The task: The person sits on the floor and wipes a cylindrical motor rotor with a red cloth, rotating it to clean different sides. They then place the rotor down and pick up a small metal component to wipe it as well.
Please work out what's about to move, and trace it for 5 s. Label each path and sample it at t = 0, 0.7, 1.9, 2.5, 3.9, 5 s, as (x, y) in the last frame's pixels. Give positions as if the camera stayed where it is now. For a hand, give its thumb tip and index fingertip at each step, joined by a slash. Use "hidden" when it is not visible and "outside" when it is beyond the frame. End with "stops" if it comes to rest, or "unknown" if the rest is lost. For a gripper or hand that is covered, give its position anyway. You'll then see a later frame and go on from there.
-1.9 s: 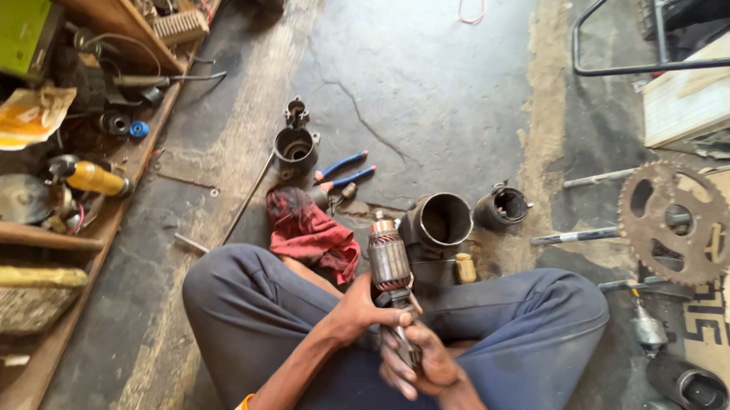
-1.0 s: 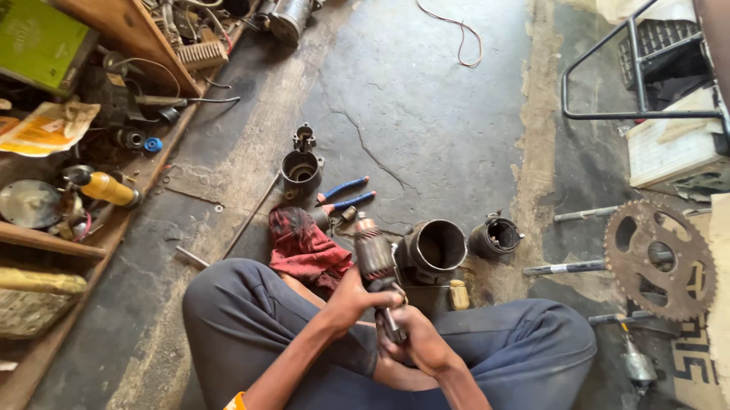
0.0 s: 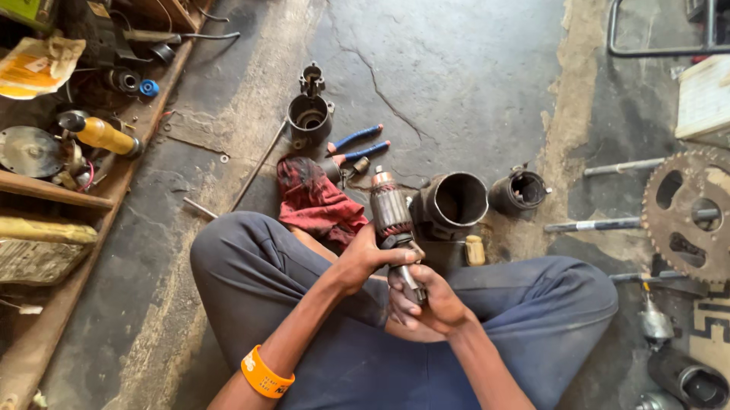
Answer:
cylindrical motor rotor with copper windings: (392, 222) (391, 226) (393, 230) (388, 221) (404, 237) (398, 228)
left hand: (413, 257)/(411, 239) (415, 263)/(407, 228) (410, 271)/(409, 237) (406, 260)/(401, 222) (420, 272)/(410, 227) (416, 270)/(412, 236)
right hand: (415, 270)/(403, 292) (400, 274)/(397, 287) (421, 274)/(391, 283) (424, 257)/(395, 279) (406, 286)/(396, 279) (429, 274)/(402, 296)

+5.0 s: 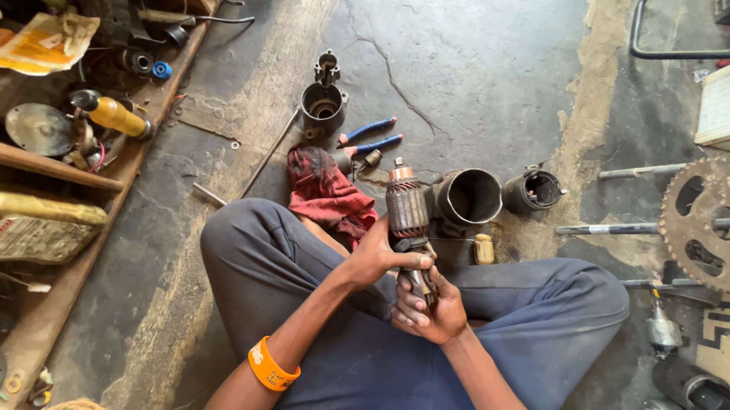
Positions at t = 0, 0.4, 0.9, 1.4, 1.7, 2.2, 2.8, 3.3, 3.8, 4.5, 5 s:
cylindrical motor rotor with copper windings: (408, 219) (409, 221) (409, 221) (408, 219) (396, 215) (399, 217) (395, 215) (401, 220) (419, 236) (410, 224) (411, 224)
left hand: (426, 263)/(423, 227) (429, 258)/(419, 213) (423, 261)/(408, 211) (422, 258)/(403, 209) (417, 251)/(407, 212) (419, 252)/(406, 206) (414, 254)/(405, 220) (416, 265)/(414, 222) (414, 280)/(436, 256) (425, 258)/(400, 218) (428, 260)/(402, 213)
right hand: (438, 267)/(410, 288) (431, 265)/(406, 264) (404, 273)/(401, 265) (403, 273)/(402, 272) (420, 263)/(398, 262) (430, 258)/(407, 261) (414, 268)/(399, 270) (423, 267)/(397, 278) (441, 293)/(418, 313) (407, 272)/(410, 275) (402, 287)/(409, 271)

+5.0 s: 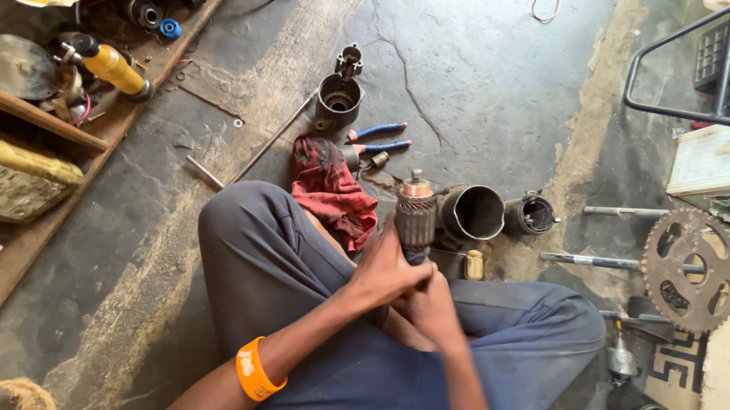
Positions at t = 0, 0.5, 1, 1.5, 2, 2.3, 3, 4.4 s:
cylindrical motor rotor with copper windings: (415, 229) (451, 252) (438, 245) (430, 237) (430, 234) (445, 248) (446, 252) (435, 244)
left hand: (430, 267)/(408, 218) (447, 307)/(460, 256) (447, 294)/(452, 260) (448, 276)/(428, 230) (445, 277)/(426, 228) (451, 295)/(461, 266) (445, 300)/(456, 265) (448, 285)/(450, 259)
right hand: (396, 291)/(405, 276) (432, 305)/(431, 313) (440, 303)/(430, 317) (416, 288)/(414, 283) (415, 298)/(413, 305) (442, 332)/(440, 341) (439, 315)/(434, 321) (448, 305)/(432, 323)

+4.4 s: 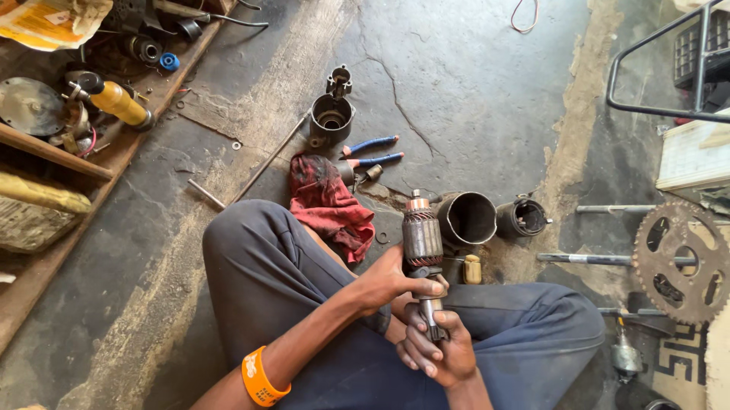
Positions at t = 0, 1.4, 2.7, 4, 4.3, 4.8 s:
left hand: (438, 289)/(438, 264) (451, 296)/(449, 250) (449, 299)/(450, 258) (442, 289)/(430, 238) (447, 291)/(441, 243) (438, 277)/(431, 250)
right hand: (439, 308)/(425, 328) (456, 310)/(429, 325) (453, 311)/(437, 333) (407, 308)/(411, 318) (424, 305)/(424, 325) (430, 292)/(425, 311)

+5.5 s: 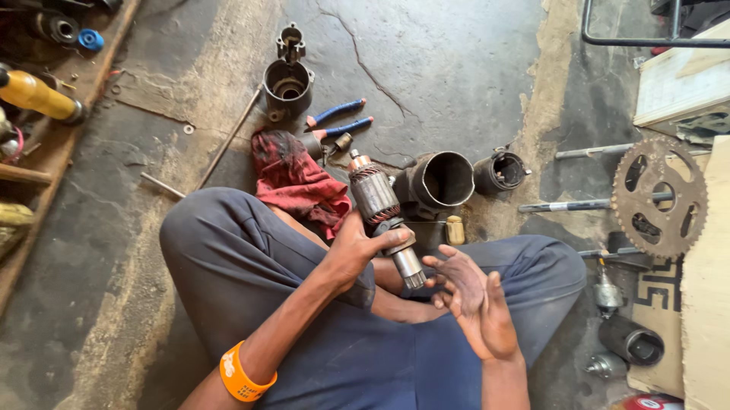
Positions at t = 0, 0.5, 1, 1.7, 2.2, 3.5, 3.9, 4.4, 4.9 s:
cylindrical motor rotor with copper windings: (380, 208) (379, 210) (384, 216) (388, 216) (390, 221) (390, 215) (395, 209) (401, 209) (401, 213)
left hand: (405, 234)/(396, 218) (406, 235)/(395, 219) (413, 241)/(399, 217) (414, 247)/(400, 220) (414, 255)/(403, 232) (413, 245)/(406, 218) (415, 237)/(409, 219) (420, 243)/(414, 220) (419, 246)/(414, 222)
right hand: (500, 274)/(444, 250) (470, 279)/(443, 253) (433, 264)/(422, 254) (423, 259)/(396, 274) (395, 274)/(384, 283) (401, 264)/(391, 286) (425, 252)/(408, 281) (425, 260)/(411, 284) (422, 266)/(410, 287)

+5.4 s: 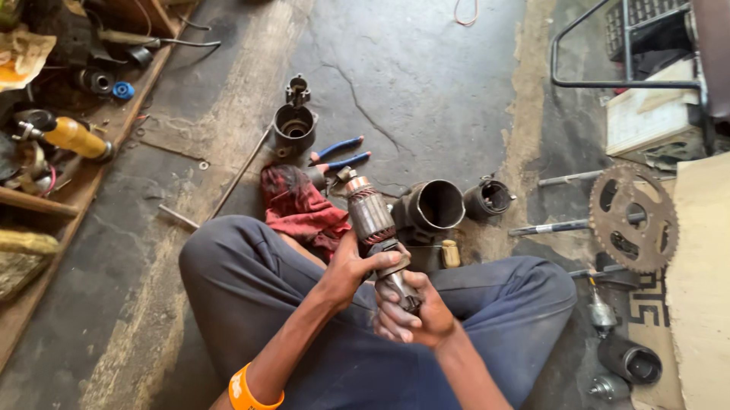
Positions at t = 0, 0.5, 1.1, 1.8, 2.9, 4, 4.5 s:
cylindrical motor rotor with copper windings: (375, 229) (375, 227) (386, 234) (390, 236) (370, 248) (364, 212) (388, 200)
stained red cloth: (301, 212) (301, 212) (301, 212) (301, 212) (301, 212) (301, 212) (372, 251)
left hand: (395, 258)/(394, 242) (392, 253)/(390, 231) (405, 263)/(391, 224) (408, 268)/(394, 224) (390, 270)/(376, 252) (363, 215)/(345, 197) (396, 291)/(392, 269)
right hand: (406, 272)/(396, 303) (434, 304)/(420, 307) (443, 278)/(416, 266) (423, 286)/(389, 301) (385, 305)/(382, 312) (373, 290)/(389, 279) (405, 250)/(368, 239)

